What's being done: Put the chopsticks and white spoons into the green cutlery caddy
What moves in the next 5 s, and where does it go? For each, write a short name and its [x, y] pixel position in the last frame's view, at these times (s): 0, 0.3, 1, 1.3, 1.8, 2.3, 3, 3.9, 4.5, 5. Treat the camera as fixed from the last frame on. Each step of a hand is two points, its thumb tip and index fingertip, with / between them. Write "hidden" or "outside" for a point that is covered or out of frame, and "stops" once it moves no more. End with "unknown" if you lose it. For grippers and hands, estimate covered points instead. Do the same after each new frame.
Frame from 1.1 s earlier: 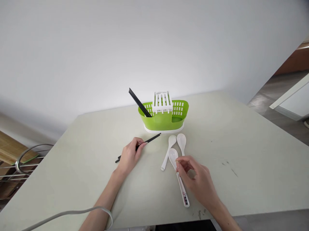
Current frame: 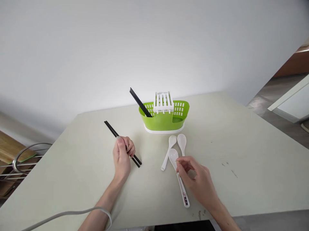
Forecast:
pair of black chopsticks: [123, 144] [130, 144] [147, 150] [149, 152] [150, 150] [151, 150] [152, 148] [153, 149] [151, 148] [98, 110]
left hand: [121, 138]/[127, 148] [126, 136]/[134, 145] [139, 140]/[143, 150] [140, 142]/[144, 151] [143, 144]/[150, 146] [143, 141]/[150, 146] [144, 142]/[147, 152] [143, 140]/[148, 146] [139, 138]/[143, 142] [87, 100]/[92, 114]
right hand: [178, 164]/[176, 165] [178, 164]/[176, 165] [178, 166]/[175, 165] [177, 166]/[171, 169] [176, 167]/[173, 172] [177, 166]/[173, 167] [179, 163]/[177, 165] [178, 164]/[177, 170] [179, 163]/[176, 168] [182, 162]/[179, 169]

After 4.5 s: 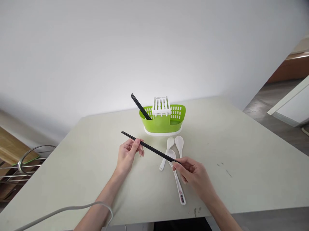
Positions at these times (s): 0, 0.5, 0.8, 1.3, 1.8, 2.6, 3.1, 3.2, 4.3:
pair of black chopsticks: [150, 148] [104, 113] [112, 100] [133, 104] [138, 107] hidden hidden hidden hidden
left hand: [140, 139]/[143, 142] [96, 105]/[99, 116] [108, 92]/[109, 102] [136, 99]/[132, 108] [140, 105]/[137, 111] [130, 111]/[134, 120] [138, 130]/[139, 139] [139, 131]/[140, 140] [142, 134]/[142, 143]
right hand: [175, 162]/[173, 167] [178, 161]/[176, 168] [177, 160]/[175, 168] [177, 160]/[174, 167] [176, 159]/[174, 167] [176, 159]/[175, 166] [176, 159]/[175, 163] [176, 160]/[175, 160] [181, 160]/[183, 155]

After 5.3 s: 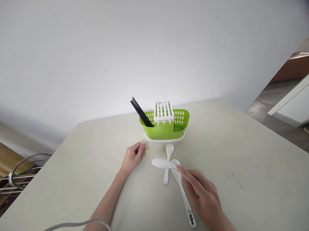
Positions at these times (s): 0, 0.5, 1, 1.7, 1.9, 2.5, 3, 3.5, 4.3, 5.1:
white spoon: [170, 166] [170, 165] [167, 169] [132, 120] [136, 119] [141, 118] stops
left hand: [145, 144]/[145, 153] [146, 145]/[151, 157] [164, 170]/[166, 169] [131, 120]/[127, 121] [138, 118]/[133, 119] [149, 122]/[140, 116] [147, 120]/[138, 116] [136, 123]/[133, 127] [167, 155]/[160, 164] [169, 161]/[161, 169]
right hand: [187, 180]/[178, 167] [188, 178]/[180, 167] [185, 181]/[183, 168] [185, 178]/[179, 169] [185, 179]/[178, 171] [184, 179]/[177, 172] [184, 180]/[177, 172] [184, 179]/[177, 172] [180, 179]/[179, 166] [180, 176]/[183, 166]

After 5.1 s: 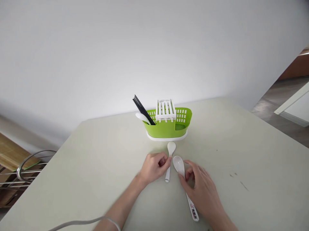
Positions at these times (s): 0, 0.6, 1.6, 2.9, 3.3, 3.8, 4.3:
long white spoon with printed handle: [184, 185] [183, 186] [180, 186] [129, 133] [126, 114] [141, 116] [143, 119]
left hand: [170, 159]/[163, 166] [169, 158]/[162, 166] [173, 164]/[175, 156] [114, 125]/[116, 123] [109, 113]/[106, 111] [133, 116]/[132, 113] [139, 120]/[139, 118]
right hand: [181, 174]/[184, 164] [180, 172]/[185, 182] [179, 175]/[185, 183] [179, 180]/[175, 181] [178, 181]/[174, 182] [177, 182]/[174, 183] [177, 182]/[175, 184]

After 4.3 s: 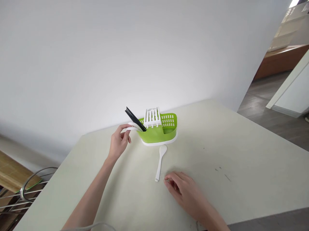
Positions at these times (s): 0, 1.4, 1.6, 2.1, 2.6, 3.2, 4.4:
long white spoon with printed handle: [132, 129] [130, 129] [130, 128] [131, 128] [131, 128] [135, 130] [143, 130]
left hand: [130, 130]/[131, 128] [129, 129]/[131, 127] [129, 128]/[131, 127] [129, 129]/[134, 127] [123, 129]/[130, 127] [129, 131]/[135, 131] [154, 158]/[150, 158]

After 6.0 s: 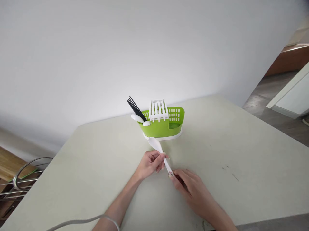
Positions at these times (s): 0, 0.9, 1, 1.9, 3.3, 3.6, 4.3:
white spoon: [163, 155] [119, 128] [112, 120] [137, 118] [143, 121] stops
left hand: [165, 155]/[168, 161] [105, 129]/[114, 130] [100, 123]/[106, 127] [134, 120]/[137, 116] [137, 135]/[137, 136] [140, 136]/[139, 137] [140, 138]/[141, 139]
right hand: [173, 177]/[173, 184] [172, 179]/[169, 173] [172, 179]/[168, 174] [174, 179]/[170, 180] [174, 178]/[170, 180] [172, 177]/[169, 180] [169, 137]/[169, 130]

